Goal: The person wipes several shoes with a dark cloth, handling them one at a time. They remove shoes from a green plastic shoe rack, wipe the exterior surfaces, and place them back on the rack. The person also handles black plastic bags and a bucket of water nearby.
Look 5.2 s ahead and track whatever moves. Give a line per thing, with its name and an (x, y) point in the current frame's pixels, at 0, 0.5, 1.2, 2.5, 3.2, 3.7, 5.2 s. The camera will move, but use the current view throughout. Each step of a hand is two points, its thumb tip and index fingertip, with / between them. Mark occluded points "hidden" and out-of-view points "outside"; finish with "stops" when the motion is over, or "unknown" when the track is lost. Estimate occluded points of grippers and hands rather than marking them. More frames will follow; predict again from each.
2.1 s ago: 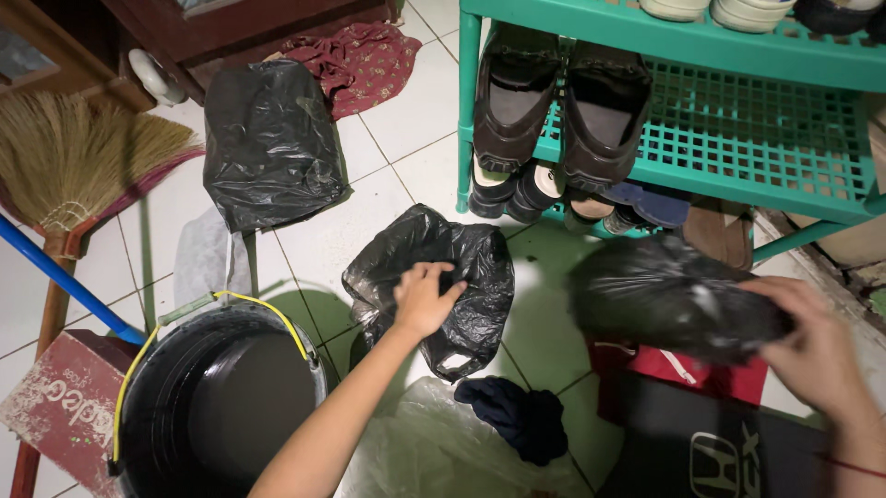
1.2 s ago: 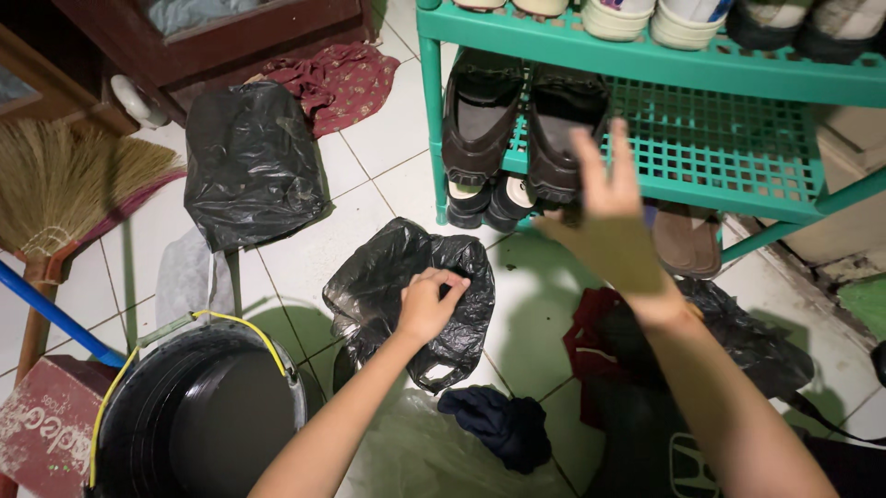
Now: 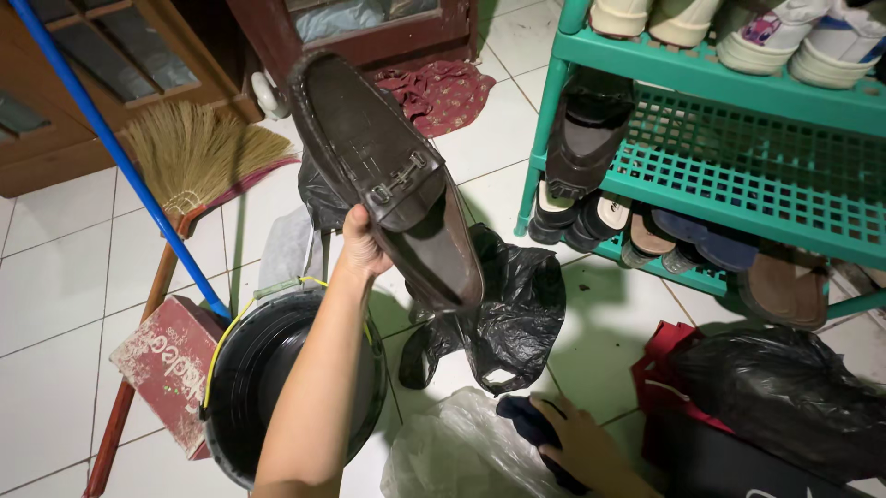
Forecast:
dark brown leather loafer: (388, 187) (375, 158) (412, 145) (287, 172) (403, 151) (410, 159) (407, 180)
dark navy cloth: (537, 432) (569, 434) (478, 220) (505, 181) (433, 228) (464, 233) (584, 148)
left hand: (355, 208)/(407, 187) (381, 209)/(382, 160) (421, 227)/(417, 157) (235, 218)/(305, 122) (381, 150)/(420, 151) (407, 176)/(409, 156) (337, 162)/(402, 145)
right hand: (541, 452)/(532, 398) (572, 407)/(573, 399) (479, 239)/(495, 199) (508, 192)/(503, 163) (436, 204)/(420, 194) (491, 245)/(462, 234) (565, 175)/(571, 143)

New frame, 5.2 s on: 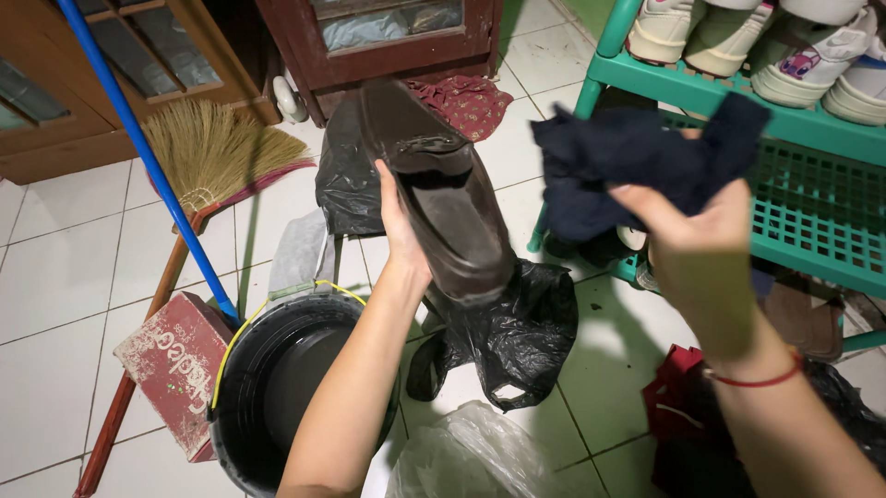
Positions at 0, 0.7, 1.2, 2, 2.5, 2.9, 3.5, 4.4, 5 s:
dark brown leather loafer: (436, 187) (433, 151) (379, 171) (475, 181) (345, 166) (465, 198) (366, 168) (389, 176) (483, 214)
dark navy cloth: (640, 166) (488, 278) (542, 242) (511, 297) (542, 267) (449, 311) (492, 280) (542, 326) (474, 315)
left hand: (375, 164)/(438, 152) (423, 200)/(432, 152) (350, 225)/(386, 185) (448, 242)/(457, 147) (342, 203)/(362, 166) (435, 266)/(455, 169) (347, 207)/(382, 173) (368, 222)/(397, 177) (472, 268)/(493, 187)
right hand: (619, 192)/(627, 160) (527, 282)/(496, 264) (557, 271)/(540, 232) (534, 295)/(508, 274) (569, 299)/(541, 248) (461, 318)/(449, 264) (499, 309)/(481, 243) (551, 348)/(539, 289) (481, 323)/(459, 275)

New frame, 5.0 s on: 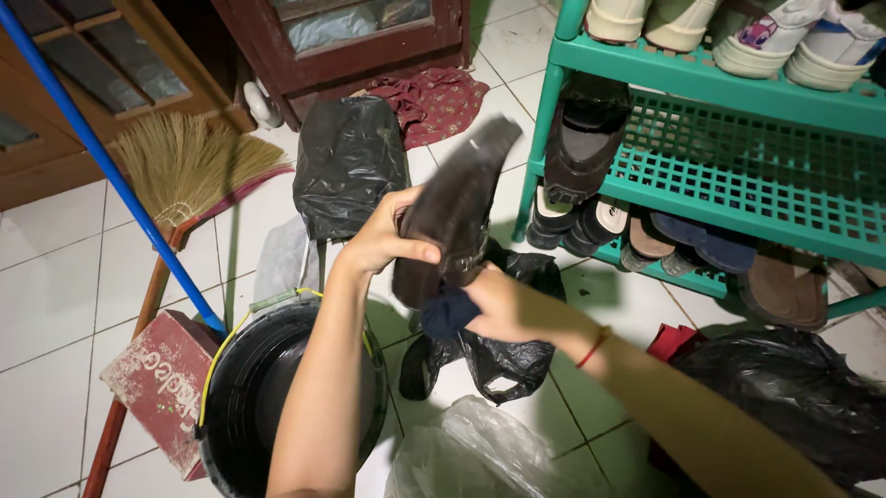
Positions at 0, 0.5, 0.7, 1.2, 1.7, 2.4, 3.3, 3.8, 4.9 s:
dark brown leather loafer: (454, 210) (351, 175) (386, 171) (339, 166) (351, 168) (331, 175) (384, 192) (462, 217) (442, 183)
dark navy cloth: (450, 313) (501, 254) (435, 286) (527, 280) (465, 282) (499, 287) (785, 446) (757, 471) (757, 471)
left hand: (445, 266)/(463, 181) (336, 243)/(365, 185) (372, 249)/(396, 177) (323, 212)/(356, 181) (319, 140)/(351, 145) (274, 146)/(320, 139) (333, 174)/(396, 161) (404, 192)/(493, 188) (463, 221)/(375, 152)
right hand: (461, 319)/(435, 273) (539, 295)/(511, 244) (463, 309)/(439, 260) (550, 307)/(506, 244) (514, 320)/(464, 281) (535, 321)/(492, 283) (827, 468)/(846, 414) (694, 379)/(713, 324) (566, 359)/(570, 303)

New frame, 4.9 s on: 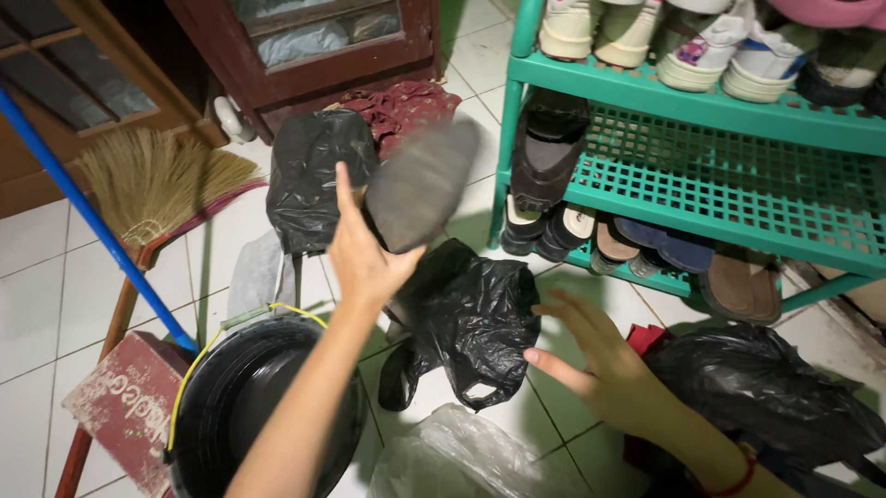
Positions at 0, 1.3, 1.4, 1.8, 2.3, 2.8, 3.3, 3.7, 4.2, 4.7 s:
empty black plastic bag with handles: (468, 318) (468, 318) (468, 318) (462, 314) (444, 312) (411, 294) (387, 257) (329, 224) stops
dark brown leather loafer: (418, 191) (744, 180) (725, 175) (736, 189) stops
large filled black plastic bag: (318, 177) (318, 177) (318, 177) (318, 177) (318, 177) (318, 177) (318, 177) (318, 177) (318, 165) (320, 156)
left hand: (434, 229)/(342, 162) (427, 327)/(429, 285) (408, 321)/(418, 280) (414, 291)/(416, 270) (405, 265)/(394, 256) (393, 241)/(380, 239) (392, 253)/(378, 249) (316, 224)/(286, 255) (306, 219)/(287, 235) (292, 162)/(290, 167)
right hand: (536, 363)/(540, 307) (758, 257)/(783, 246) (727, 246)/(757, 230) (482, 426)/(459, 377) (554, 309)/(553, 301) (545, 262)/(540, 259) (518, 340)/(500, 313) (525, 350)/(505, 323) (535, 356)/(516, 332) (548, 372)/(530, 347)

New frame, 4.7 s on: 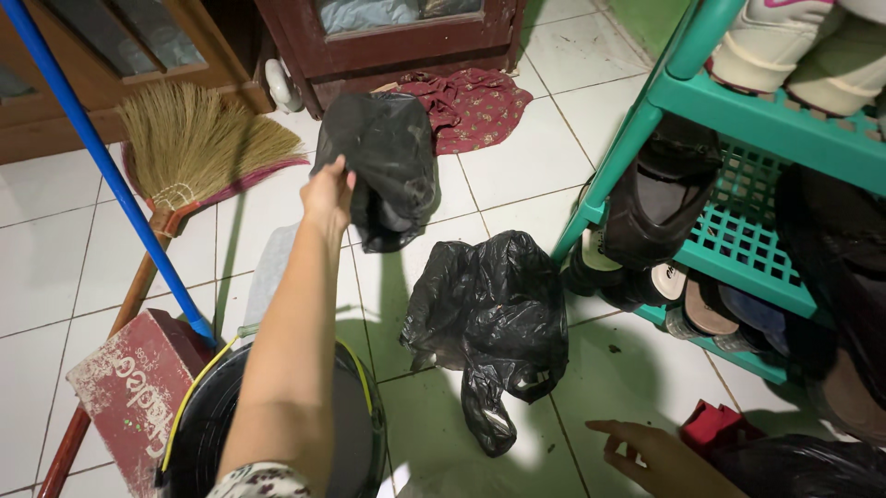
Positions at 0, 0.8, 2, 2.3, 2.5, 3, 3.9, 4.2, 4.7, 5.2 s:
large filled black plastic bag: (379, 166) (528, 380) (520, 360) (542, 403) (550, 431) (540, 435) outside (544, 496) (534, 449) (543, 439)
left hand: (340, 159)/(337, 164) (476, 102)/(459, 111) (449, 236)/(431, 217) (487, 347)/(497, 332) (524, 396)/(487, 320) (411, 414)/(459, 412) (472, 460)/(521, 379) (484, 460)/(527, 366) (456, 428)/(487, 355) (467, 442)/(499, 378)
right hand: (608, 462)/(585, 423) (718, 461)/(705, 398) (576, 244)/(567, 239) (598, 312)/(596, 283) (588, 336)/(592, 301) (629, 300)/(646, 286) (487, 386)/(492, 326) (466, 371)/(480, 316) (533, 356)/(533, 331) (568, 361)/(559, 337)

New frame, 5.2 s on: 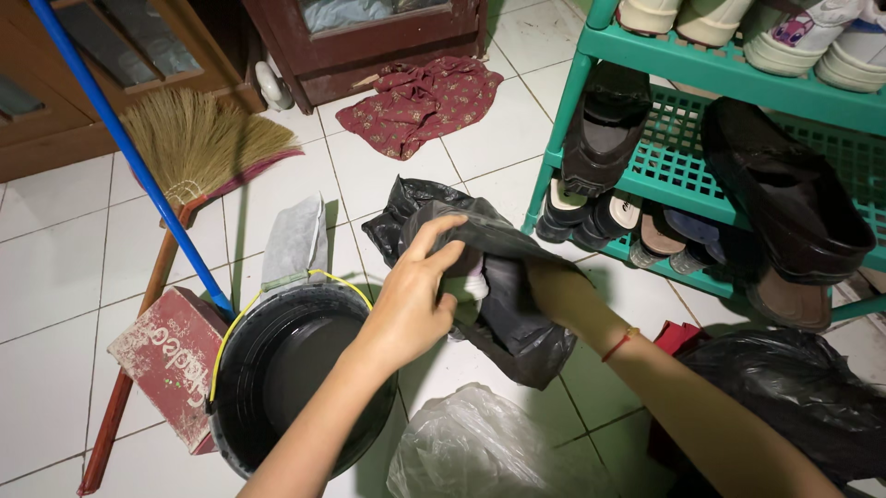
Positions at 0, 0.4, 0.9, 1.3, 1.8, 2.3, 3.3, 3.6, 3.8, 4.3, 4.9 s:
large filled black plastic bag: (496, 290) (487, 299) (478, 293) (536, 340) (536, 340) (536, 340) (536, 340) (536, 340) (536, 340) (536, 340) (523, 335)
black lace-up sneaker: (509, 293) (506, 296) (609, 284) (600, 254) (459, 256) (438, 242) (454, 262) (466, 250) (451, 249) (454, 264) (468, 262)
left hand: (443, 302)/(461, 252) (448, 295)/(471, 238) (459, 317)/(475, 270) (506, 342)/(490, 238) (435, 294)/(465, 258) (408, 263)/(444, 258) (434, 253)/(477, 254) (456, 238)/(476, 253) (449, 245)/(466, 257) (431, 237)/(469, 261) (453, 242)/(485, 262)
right hand: (536, 281)/(528, 264) (510, 298)/(511, 255) (677, 258)/(689, 222) (723, 195)/(727, 176) (590, 191)/(569, 168) (523, 262)/(526, 238) (529, 261)/(520, 250) (530, 325)/(550, 264) (617, 367)/(620, 307) (567, 435)/(566, 423) (521, 373)/(516, 333)

